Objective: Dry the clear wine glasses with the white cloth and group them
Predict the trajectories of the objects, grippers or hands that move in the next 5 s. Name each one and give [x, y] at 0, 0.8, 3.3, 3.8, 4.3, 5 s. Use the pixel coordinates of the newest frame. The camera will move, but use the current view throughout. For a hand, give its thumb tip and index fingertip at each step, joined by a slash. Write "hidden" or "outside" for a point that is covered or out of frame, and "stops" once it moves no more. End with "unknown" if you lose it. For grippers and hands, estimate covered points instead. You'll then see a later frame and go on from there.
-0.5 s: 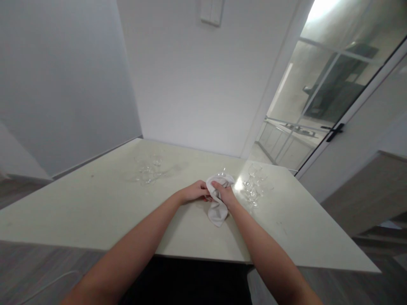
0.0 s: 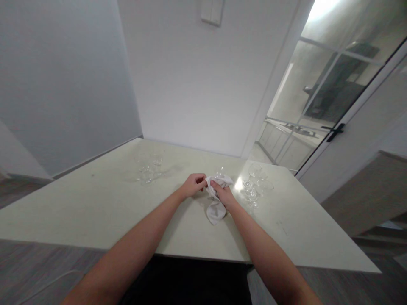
white cloth: [216, 206] [215, 208] [209, 213] [210, 205] stops
clear wine glass: [218, 179] [212, 181] [240, 181] stops
left hand: [210, 183]/[207, 186] [213, 183]/[210, 179] [246, 174]/[237, 165] [192, 166]/[185, 157] [182, 167]/[173, 167] [171, 167]/[154, 167]
right hand: [212, 183]/[210, 181] [207, 189]/[204, 185] [205, 192]/[204, 186] stops

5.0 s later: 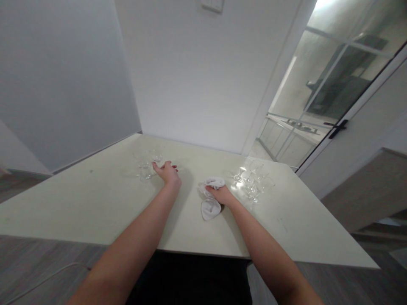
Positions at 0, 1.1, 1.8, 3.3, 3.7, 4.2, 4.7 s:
white cloth: [211, 203] [212, 196] [210, 196] [212, 194] [213, 194] [214, 199] [214, 199]
clear wine glass: [158, 162] [217, 176] [213, 183] stops
left hand: [170, 163]/[154, 163] [209, 178]/[207, 178] [205, 184]/[205, 181] [206, 183]/[209, 180] [205, 183]/[208, 181] [206, 185]/[209, 184] [208, 187]/[209, 185]
right hand: [207, 187]/[205, 185] [226, 172]/[214, 173] [221, 176]/[215, 169] [222, 174]/[223, 173] [223, 173]/[219, 172] [219, 176]/[218, 179] [218, 176]/[218, 179]

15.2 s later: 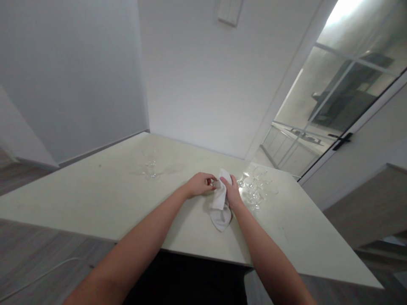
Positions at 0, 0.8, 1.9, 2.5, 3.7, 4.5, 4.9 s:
white cloth: [221, 204] [222, 203] [222, 214] [222, 215] [213, 202] [220, 197] [217, 207]
clear wine glass: [218, 184] [220, 180] [212, 189] [212, 190] [217, 182] [218, 185] [213, 182]
left hand: [215, 188]/[216, 184] [216, 183]/[212, 186] [209, 171]/[210, 180] [209, 172]/[210, 180] [209, 168]/[210, 175] [219, 179]/[219, 180] [217, 178]/[216, 177]
right hand: [222, 179]/[224, 176] [230, 175]/[220, 177] [216, 186]/[214, 188] [215, 189]/[214, 191] [224, 181]/[215, 182] [221, 180]/[222, 177] [209, 194]/[207, 190]

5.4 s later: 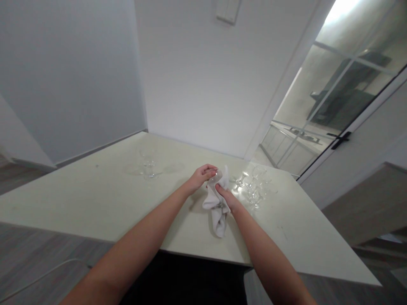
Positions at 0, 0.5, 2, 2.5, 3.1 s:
right hand: [215, 185]/[209, 186] [211, 186]/[210, 182] [209, 189]/[209, 183] stops

